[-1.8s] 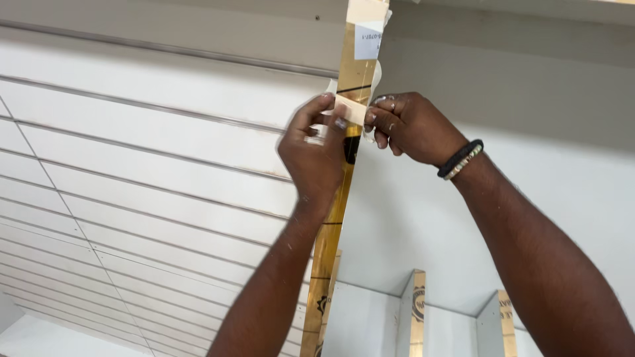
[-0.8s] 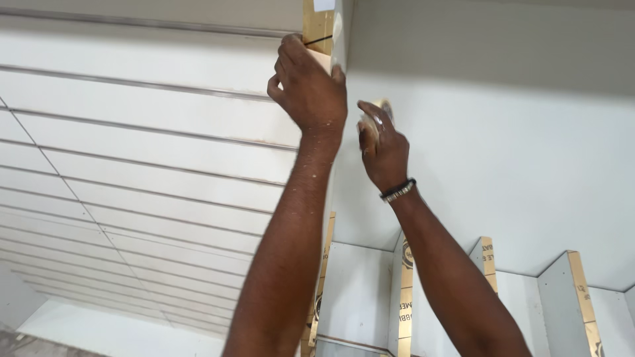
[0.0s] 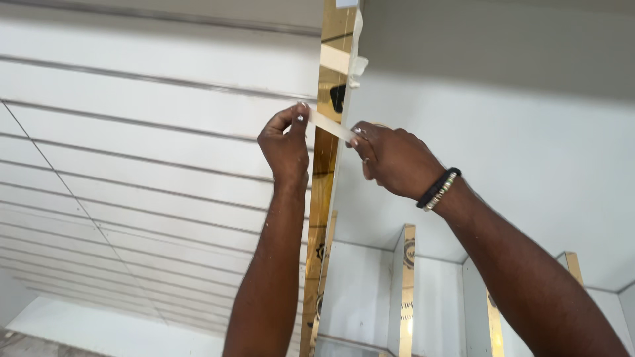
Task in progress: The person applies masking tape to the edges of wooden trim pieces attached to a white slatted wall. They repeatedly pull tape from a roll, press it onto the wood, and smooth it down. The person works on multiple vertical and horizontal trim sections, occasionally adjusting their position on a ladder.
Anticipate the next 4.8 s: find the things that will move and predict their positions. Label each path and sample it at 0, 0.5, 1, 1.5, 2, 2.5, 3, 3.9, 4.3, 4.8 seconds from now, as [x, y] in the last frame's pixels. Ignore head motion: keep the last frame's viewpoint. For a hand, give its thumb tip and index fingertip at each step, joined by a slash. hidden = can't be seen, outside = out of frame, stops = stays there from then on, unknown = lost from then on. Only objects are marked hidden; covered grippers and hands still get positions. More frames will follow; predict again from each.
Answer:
roll of cream masking tape: hidden hidden hidden [357, 129] [364, 104] [343, 78] [251, 342] outside outside outside
crumpled scrap of masking tape: [357, 56] [357, 56] [357, 56] [357, 56] [340, 56] [270, 51] [325, 287] outside hidden hidden
left hand: [303, 107]/[305, 109] [308, 102]/[304, 108] [341, 130]/[304, 115] [334, 106]/[303, 106] [340, 111]/[306, 106] [343, 113]/[306, 104] [343, 225]/[307, 196] outside outside outside
right hand: [356, 138]/[361, 156] [341, 118]/[343, 138] [343, 125]/[344, 142] [361, 86]/[341, 100] [358, 62]/[355, 69] [303, 110]/[307, 102] outside outside outside outside/[383, 325]

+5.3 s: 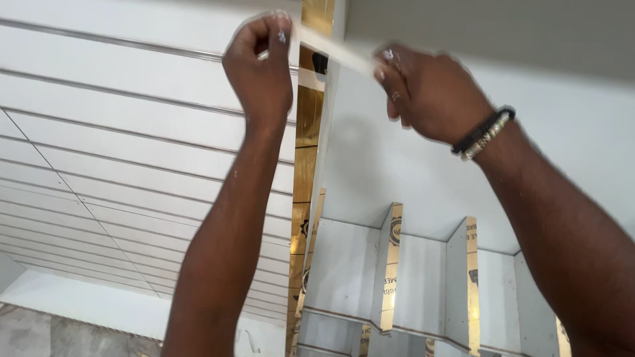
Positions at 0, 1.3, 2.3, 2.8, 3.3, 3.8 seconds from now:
roll of cream masking tape: hidden hidden [357, 148] [371, 209] hidden hidden
left hand: [279, 21]/[282, 28] [345, 24]/[301, 17] [344, 131]/[313, 95] [325, 169]/[330, 170] [335, 112]/[342, 116] [332, 139]/[333, 137]
right hand: [381, 70]/[379, 70] [351, 34]/[354, 39] [348, 166]/[362, 98] [364, 213]/[360, 176] [378, 137]/[377, 148] [370, 146]/[369, 157]

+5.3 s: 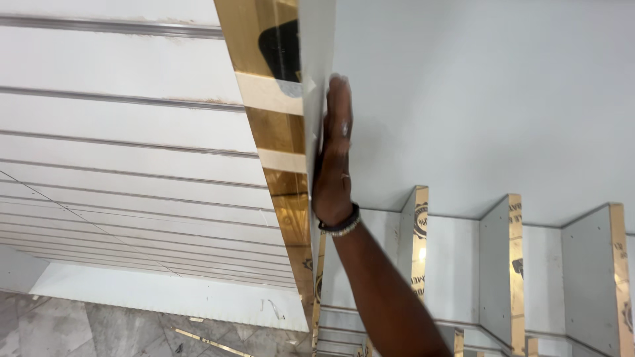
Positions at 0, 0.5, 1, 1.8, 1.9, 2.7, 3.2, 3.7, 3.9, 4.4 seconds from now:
roll of cream masking tape: hidden outside outside [362, 317] [365, 308] [367, 220] [342, 129] [333, 122] [329, 124] [335, 144]
left hand: [269, 325]/[259, 322] [251, 335]/[248, 329] [243, 349]/[245, 338] [348, 299]/[348, 276] [352, 306]/[345, 272] [259, 201]/[264, 195] [275, 133]/[279, 129] [302, 172]/[268, 160] [306, 163]/[266, 154] [314, 138]/[277, 145]
right hand: [335, 157]/[334, 102] [321, 155]/[315, 112] [418, 333]/[411, 316] [406, 323]/[383, 314] [398, 324]/[382, 320] [350, 236]/[343, 217] [320, 146]/[319, 141] [316, 142]/[313, 141] [310, 138]/[310, 139] [323, 133]/[321, 147]

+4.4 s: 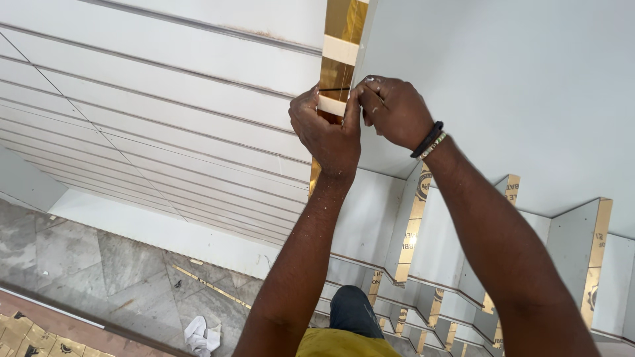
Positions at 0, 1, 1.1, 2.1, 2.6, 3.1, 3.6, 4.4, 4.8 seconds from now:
roll of cream masking tape: [373, 101] [376, 137] [375, 142] [349, 198] [361, 145] hidden hidden [319, 179] [340, 184]
left hand: [356, 93]/[322, 93] [357, 108]/[344, 83] [346, 106]/[346, 80] [296, 170]/[297, 170] [304, 130]/[308, 126] [323, 164]/[298, 150] [319, 158]/[289, 156] [291, 162]/[276, 137] [288, 159]/[279, 136]
right hand: [363, 90]/[358, 104] [367, 139]/[378, 95] [365, 141]/[380, 97] [341, 203]/[337, 174] [339, 154]/[334, 153] unknown

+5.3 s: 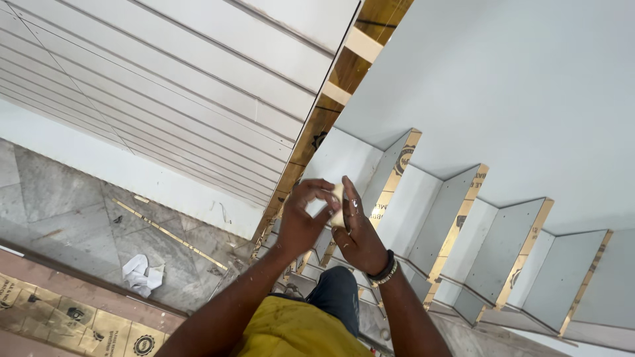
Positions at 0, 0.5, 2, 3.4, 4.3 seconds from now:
roll of cream masking tape: [337, 206] [351, 153] [342, 163] [334, 264] [323, 176]
left hand: [332, 205]/[330, 202] [293, 103]/[294, 101] [328, 132]/[298, 129] [336, 138]/[315, 122] [282, 145]/[283, 146]
right hand: [339, 226]/[349, 179] [319, 156]/[324, 142] [339, 131]/[330, 138] [324, 250]/[323, 238] [311, 176]/[312, 167]

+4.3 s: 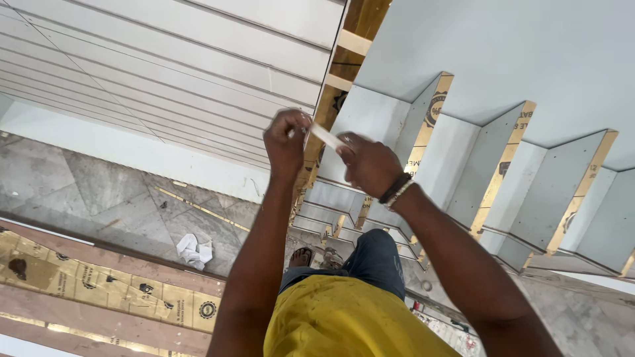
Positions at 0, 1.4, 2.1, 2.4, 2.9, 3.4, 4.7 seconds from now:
roll of cream masking tape: [351, 149] [344, 133] [419, 220] [412, 250] [425, 267] [425, 273] [331, 168]
left hand: [305, 122]/[305, 123] [326, 118]/[297, 114] [325, 120]/[314, 104] [319, 122]/[315, 118] [290, 141]/[284, 142] [294, 102]/[288, 88] [295, 112]/[291, 114]
right hand: [339, 151]/[339, 140] [335, 113]/[337, 124] [439, 205]/[429, 204] [428, 241]/[422, 239] [426, 260]/[425, 259] [420, 269]/[422, 272] [326, 174]/[346, 145]

